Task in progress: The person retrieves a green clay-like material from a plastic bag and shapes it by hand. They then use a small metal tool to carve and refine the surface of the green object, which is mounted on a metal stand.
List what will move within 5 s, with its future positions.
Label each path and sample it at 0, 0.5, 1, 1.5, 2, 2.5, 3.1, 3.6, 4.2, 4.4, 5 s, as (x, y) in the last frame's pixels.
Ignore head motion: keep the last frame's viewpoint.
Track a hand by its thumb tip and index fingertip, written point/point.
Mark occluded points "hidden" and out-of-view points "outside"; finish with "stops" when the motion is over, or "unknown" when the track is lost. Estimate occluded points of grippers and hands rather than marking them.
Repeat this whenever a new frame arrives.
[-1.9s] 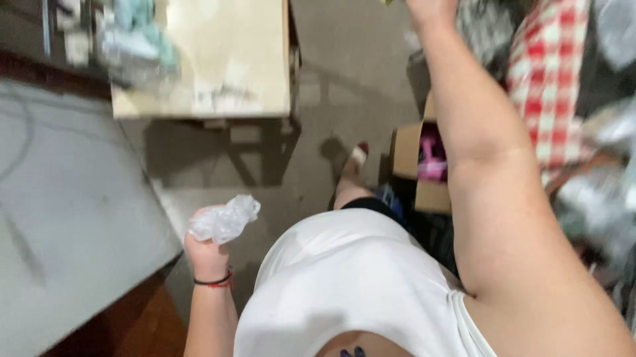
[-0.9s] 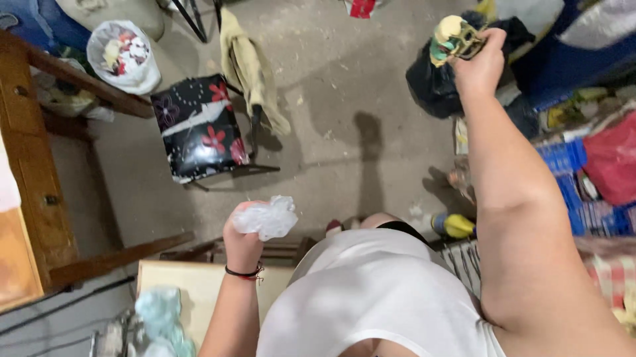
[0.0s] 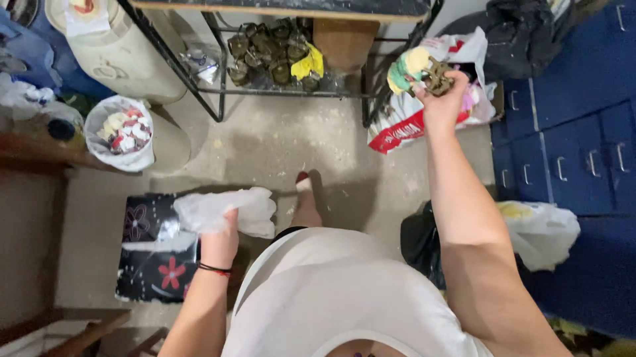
clear plastic bag: (227, 211) (249, 15) outside outside outside outside outside outside outside outside outside
green upper dental cast on metal articulator arm: (420, 66) outside outside outside stops
green lower dental cast with yellow base: (400, 78) outside outside outside stops
left hand: (231, 209)/(231, 200) (246, 36)/(243, 28) outside outside outside outside outside outside outside outside outside
right hand: (414, 86)/(447, 73) outside outside outside outside outside outside outside outside outside outside

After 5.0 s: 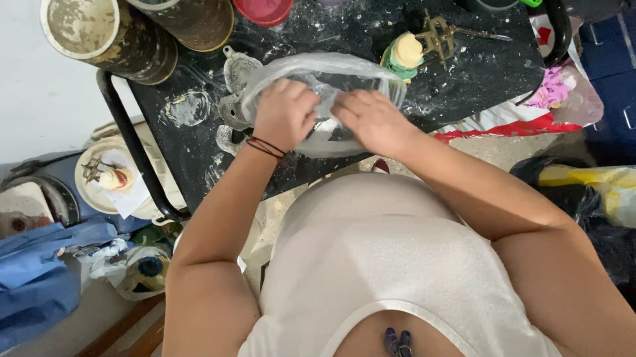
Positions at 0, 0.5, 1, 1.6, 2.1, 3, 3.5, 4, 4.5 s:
green upper dental cast on metal articulator arm: (409, 49) (409, 49) (409, 49) (408, 51) (428, 45) (412, 17) (425, 19) (420, 13) (408, 6)
green lower dental cast with yellow base: (399, 65) (399, 65) (399, 65) (397, 73) (429, 75) (427, 91) (430, 91) (434, 90) (438, 86)
pink wax plate: hidden hidden hidden hidden hidden (409, 22) (421, 30) (417, 20) (404, 15)
left hand: (317, 117)/(312, 103) (328, 139)/(322, 115) (321, 127)/(324, 118) (394, 80)/(406, 55) (422, 68)/(445, 24) (408, 4)/outside (425, 25)/outside (417, 18)/outside (412, 15)/outside
right hand: (344, 125)/(339, 111) (352, 134)/(345, 106) (371, 104)/(364, 99) (428, 57)/(430, 56) (450, 15)/(438, 25) (452, 21)/(422, 50) (467, 14)/(435, 47) (478, 12)/(443, 61) (485, 21)/(449, 55)

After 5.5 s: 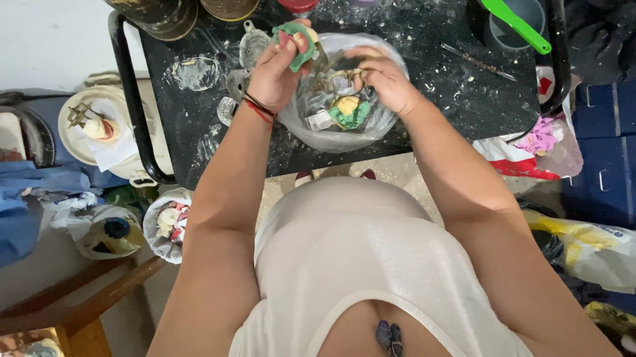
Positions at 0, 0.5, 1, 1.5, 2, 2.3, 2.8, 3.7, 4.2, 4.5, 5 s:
green upper dental cast on metal articulator arm: (296, 45) (347, 64) (384, 66) (429, 60) (421, 76) (400, 90) (402, 99) (404, 109) (407, 110) (407, 111) (404, 104)
pink wax plate: (291, 42) (345, 65) (381, 65) (349, 103) (351, 100) hidden hidden hidden hidden hidden hidden
left hand: (293, 43)/(307, 40) (350, 68)/(343, 47) (381, 64)/(369, 60) (354, 93)/(332, 99) (358, 81)/(360, 60) (409, 121)/(414, 53) (409, 119)/(413, 63) (399, 121)/(416, 72) (396, 120)/(419, 74) (397, 120)/(420, 75) (402, 131)/(421, 71)
right hand: (368, 71)/(360, 89) (390, 55)/(360, 45) (405, 73)/(385, 60) (453, 74)/(425, 59) (452, 87)/(414, 81) (434, 98)/(411, 81) (434, 93)/(431, 88) (435, 96)/(429, 91) (439, 101)/(430, 96) (443, 102)/(433, 99) (440, 100)/(434, 91)

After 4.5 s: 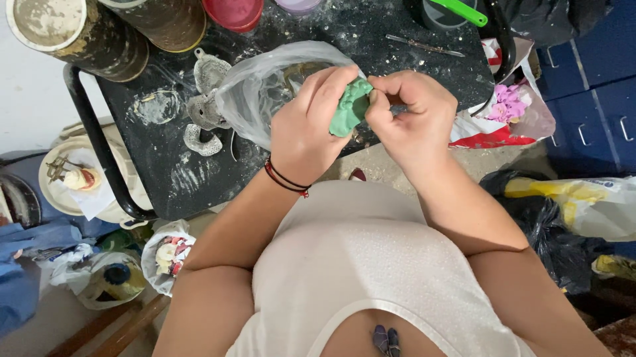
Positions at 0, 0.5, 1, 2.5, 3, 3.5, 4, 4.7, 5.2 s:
green upper dental cast on metal articulator arm: (350, 106) (345, 100) (361, 100) (344, 132) outside outside outside outside outside
left hand: (345, 116)/(351, 71) (351, 126)/(353, 66) (362, 113)/(366, 64) (366, 165)/(339, 101) outside outside outside outside outside
right hand: (380, 91)/(371, 91) (376, 90)/(368, 83) (389, 89)/(386, 82) (578, 29)/(568, 18) (250, 143)/(251, 138) (147, 307)/(147, 316) outside outside outside

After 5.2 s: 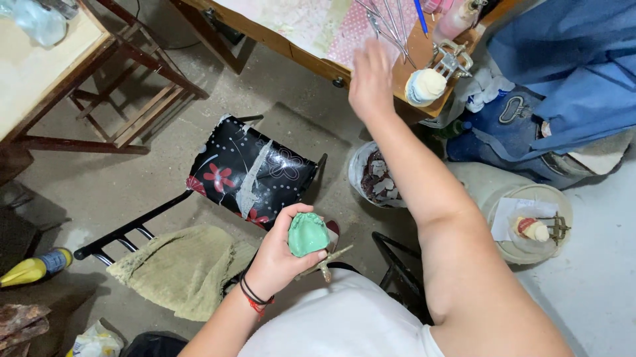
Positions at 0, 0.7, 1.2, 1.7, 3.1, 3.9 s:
green upper dental cast on metal articulator arm: (308, 234) (308, 238) (302, 238) (305, 249) outside outside
wooden drawer: (336, 75) (336, 79) (324, 93) (324, 96) hidden hidden
small yellow-handled metal knife: hidden hidden hidden (321, 87) outside outside
left hand: (326, 254)/(313, 213) (323, 260)/(308, 216) (320, 259)/(304, 216) (323, 271)/(307, 225) outside outside
right hand: (358, 74)/(357, 51) (328, 111)/(329, 91) (314, 117)/(316, 117) (325, 100)/(321, 89) outside outside

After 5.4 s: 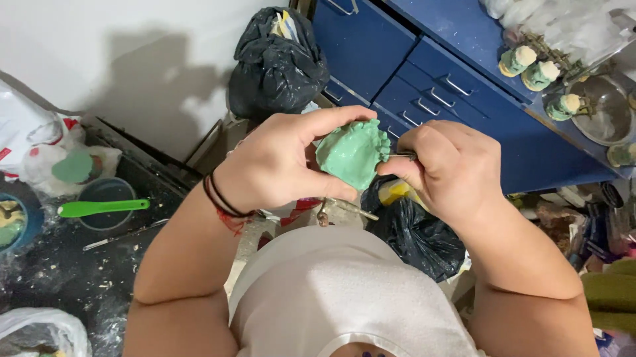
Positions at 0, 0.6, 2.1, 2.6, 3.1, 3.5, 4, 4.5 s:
green upper dental cast on metal articulator arm: (353, 154) (355, 145) (337, 150) (335, 151) (329, 143) (325, 141) (325, 144) (338, 157)
small yellow-handled metal knife: (401, 155) (404, 144) (382, 142) (380, 143) (382, 140) (383, 146) (389, 150) (387, 153)
left hand: (354, 199)/(373, 118) (361, 188)/(364, 108) (349, 191)/(346, 124) (347, 193)/(344, 126) (339, 186)/(337, 111) (335, 182)/(329, 110) (335, 185)/(334, 116) (346, 201)/(347, 124)
right hand: (380, 169)/(406, 147) (382, 154)/(407, 136) (369, 154)/(387, 138) (368, 155)/(394, 140) (379, 154)/(379, 134) (389, 149)/(381, 141) (398, 151)/(392, 151) (367, 166)/(389, 147)

